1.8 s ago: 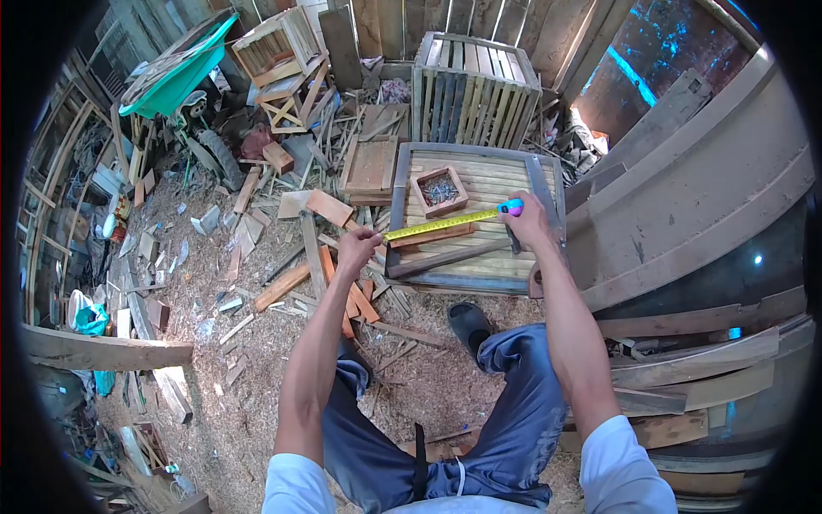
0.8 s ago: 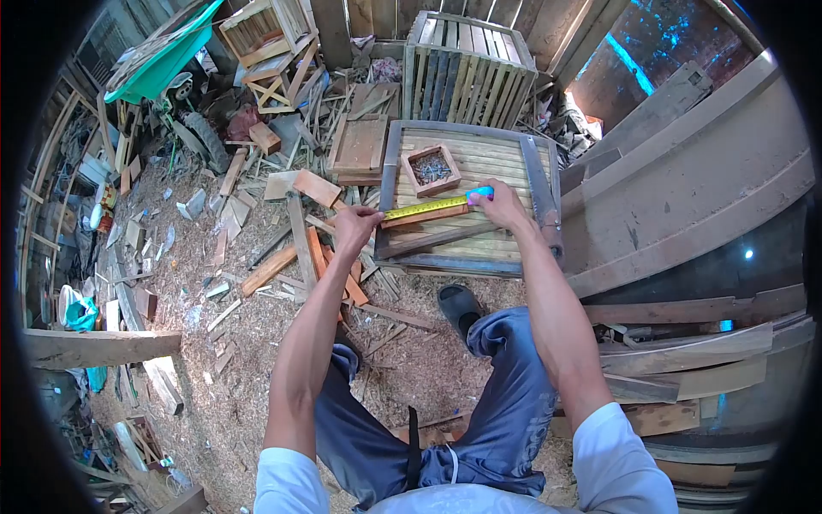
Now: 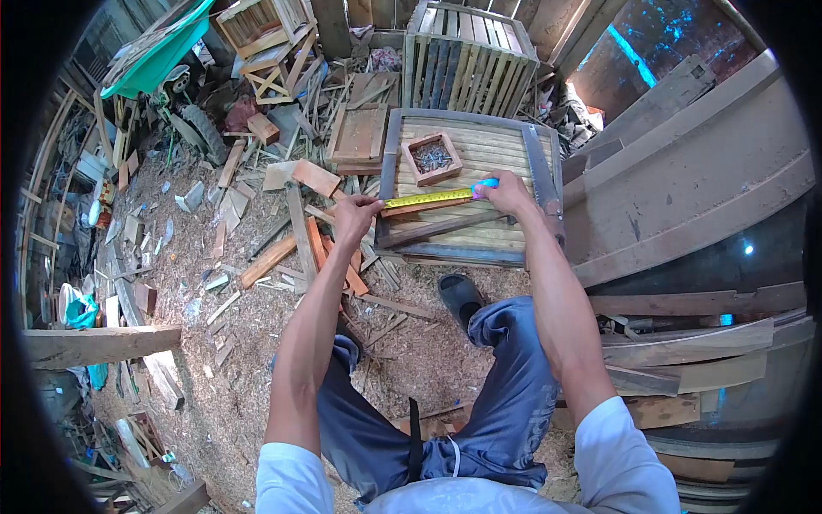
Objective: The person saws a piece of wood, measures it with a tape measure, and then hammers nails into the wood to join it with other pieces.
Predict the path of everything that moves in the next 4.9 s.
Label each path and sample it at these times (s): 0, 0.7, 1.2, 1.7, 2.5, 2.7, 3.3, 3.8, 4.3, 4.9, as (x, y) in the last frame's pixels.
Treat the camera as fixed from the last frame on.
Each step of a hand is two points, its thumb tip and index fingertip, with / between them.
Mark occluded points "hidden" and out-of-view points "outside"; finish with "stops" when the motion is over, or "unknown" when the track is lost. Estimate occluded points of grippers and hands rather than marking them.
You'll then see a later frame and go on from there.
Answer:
blue tape measure: (485, 186) (482, 184) (480, 185) (477, 187) (478, 186) (478, 187) (480, 186) (480, 186) (481, 186) (459, 174)
left hand: (381, 202)/(375, 202) (383, 203)/(380, 201) (378, 201)/(379, 200) (379, 204)/(381, 201) (380, 205)/(376, 200) (381, 207)/(378, 202) (380, 207)/(379, 203) (379, 206)/(378, 203) (380, 207)/(378, 204) (379, 189)/(379, 182)
right hand: (475, 190)/(484, 184) (472, 187)/(482, 183) (471, 189)/(480, 183) (470, 190)/(477, 180) (471, 189)/(480, 180) (468, 191)/(479, 179) (470, 191)/(478, 179) (471, 190)/(479, 179) (470, 191)/(478, 178) (447, 181)/(457, 160)

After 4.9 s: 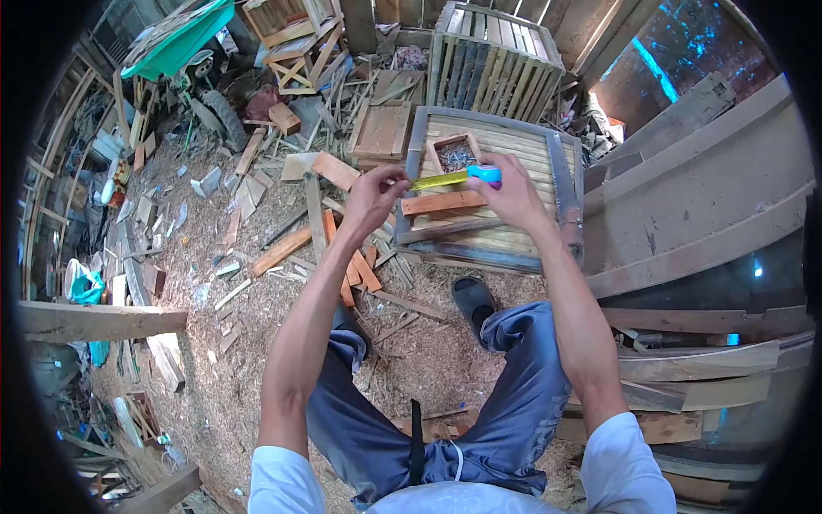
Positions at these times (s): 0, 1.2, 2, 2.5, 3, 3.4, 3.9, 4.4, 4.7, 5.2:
blue tape measure: (484, 175) (371, 303) (378, 309) stops
orange wooden slat: hidden (341, 255) (341, 255) (341, 255) (341, 255) (345, 249) (348, 254) (446, 202) stops
short reddish wooden slat: (365, 271) (365, 271) (364, 250) (368, 254) (369, 255) (368, 251) (376, 266) stops
left hand: (403, 184)/(404, 177) (353, 294)/(344, 276) (339, 289)/(331, 267) (345, 280)/(343, 269) (354, 282)/(339, 267) (363, 269)/(356, 265) (330, 237)/(327, 230) (386, 194)/(390, 186) (395, 192)/(394, 184) (403, 208)/(393, 199)
right hand: (473, 181)/(484, 161) (369, 308)/(371, 290) (366, 275)/(363, 265) (368, 271)/(370, 258) (376, 267)/(374, 253) (364, 265)/(360, 263) (379, 271)/(373, 254) (498, 202)/(502, 193) (503, 191)/(498, 176) (495, 195)/(489, 182)

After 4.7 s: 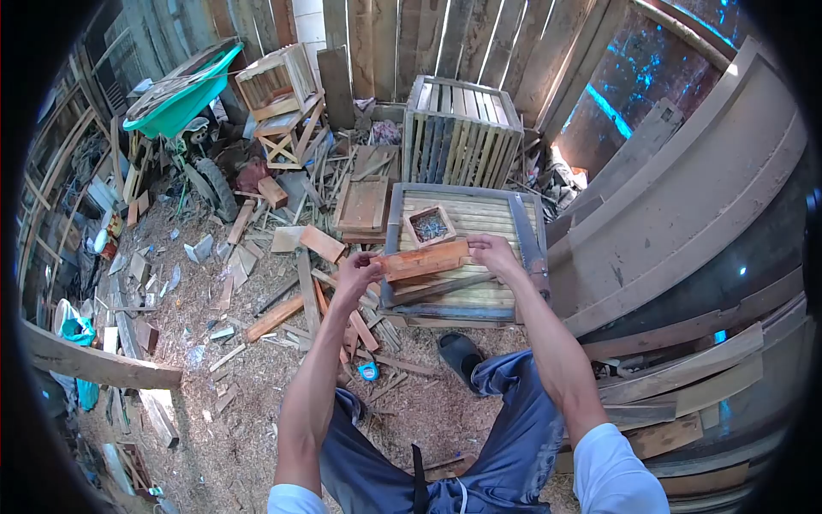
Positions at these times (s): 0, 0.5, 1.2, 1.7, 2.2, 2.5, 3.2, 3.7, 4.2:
left hand: (378, 261)/(377, 254) (386, 275)/(376, 268) (387, 276)/(378, 266) (389, 272)/(381, 262) (388, 274)/(381, 263) (389, 277)/(381, 268) (388, 277)/(380, 267) (387, 276)/(381, 267) (386, 267)/(381, 254)

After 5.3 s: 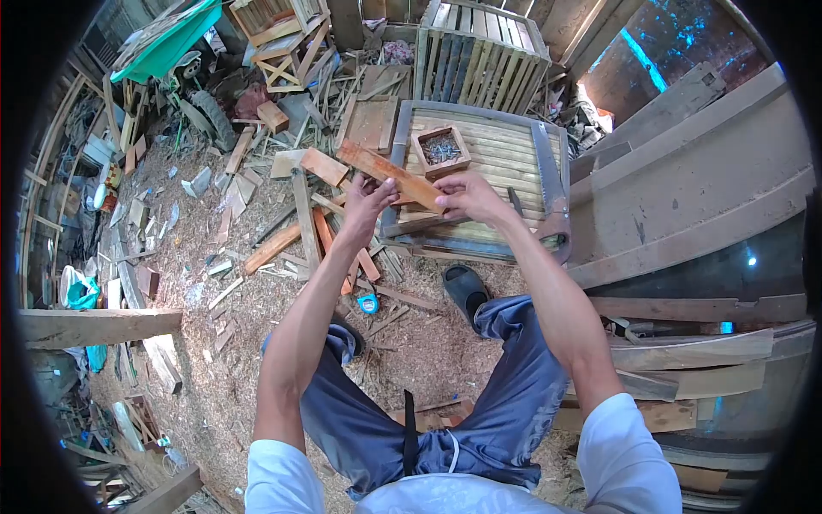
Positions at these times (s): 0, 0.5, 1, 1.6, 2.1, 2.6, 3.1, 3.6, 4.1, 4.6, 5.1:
orange wooden slat: (393, 176) (385, 193) (384, 201) (380, 221) (365, 235) (368, 240) (370, 240) (366, 243) (369, 240) (358, 235) (369, 244)
wooden-handled hammer: (452, 218) (454, 218) (472, 220) (489, 262) (436, 253) (435, 262) (433, 256) (432, 269) (444, 254) (448, 259) (450, 266)
left hand: (389, 179)/(382, 171) (381, 183)/(386, 173) (384, 179)/(398, 182) (378, 235)/(375, 222) (362, 244)/(361, 235) (367, 249)/(369, 238) (365, 248)/(369, 237) (365, 250)/(369, 239) (364, 246)/(369, 238) (357, 238)/(368, 215) (384, 254)/(385, 218)
right hand: (435, 199)/(431, 189) (457, 212)/(462, 214) (471, 197)/(488, 219) (470, 245)/(473, 237) (421, 254)/(432, 254) (427, 264)/(437, 259) (420, 262)/(431, 253) (425, 271)/(436, 265) (430, 253)/(442, 253) (431, 254)/(441, 251) (441, 272)/(451, 268)

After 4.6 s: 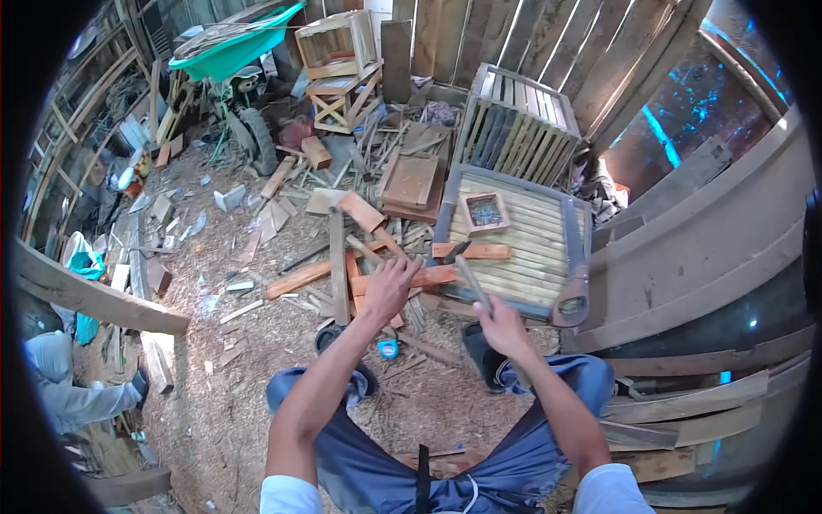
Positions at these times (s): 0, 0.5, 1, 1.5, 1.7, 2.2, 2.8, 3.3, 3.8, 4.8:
orange wooden slat: (406, 279) (414, 289) (415, 291) (413, 292) (410, 293) (411, 294) (411, 291) (409, 294) (413, 292) (413, 281)
wooden-handled hammer: (487, 310) (487, 316) (475, 333) (477, 338) (479, 333) (480, 337) (486, 333) (483, 333) (488, 333) (480, 327)
left hand: (403, 282)/(418, 262) (426, 299)/(433, 267) (426, 301)/(434, 271) (424, 299)/(433, 269) (424, 300)/(433, 271) (425, 301)/(433, 272) (424, 302)/(433, 270) (425, 302)/(435, 270) (417, 304)/(433, 269) (407, 287)/(415, 275)
right hand: (475, 303)/(481, 303) (481, 320)/(488, 318) (473, 344)/(482, 335) (475, 344)/(483, 339) (474, 340)/(483, 334) (475, 339)/(484, 336) (481, 337)/(488, 330) (478, 337)/(487, 332) (482, 336)/(490, 333) (475, 327)/(480, 317)

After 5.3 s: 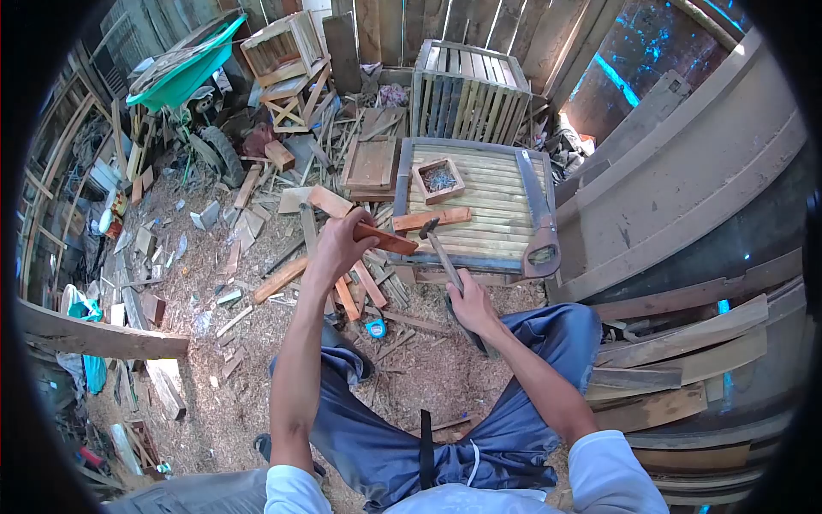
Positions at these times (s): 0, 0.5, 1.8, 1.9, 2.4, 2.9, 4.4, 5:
orange wooden slat: (371, 235) (377, 235) (374, 246) (373, 246) (377, 254) (381, 268) (385, 260) (389, 264)
wooden-handled hammer: (457, 283) (442, 282) (452, 288) (455, 284) (464, 290) (476, 272) (470, 279) (465, 280)
left hand: (374, 242)/(368, 225) (386, 242)/(378, 228) (387, 247)/(374, 236) (384, 249)/(370, 240) (369, 262)/(355, 250) (373, 281)/(363, 279) (376, 280)/(374, 269) (380, 279)/(373, 274)
right hand: (448, 284)/(454, 280) (444, 292)/(447, 279) (451, 293)/(457, 282) (453, 289)/(459, 281) (455, 276)/(452, 285) (472, 257)/(465, 267) (458, 265)/(461, 278) (455, 266)/(455, 279)

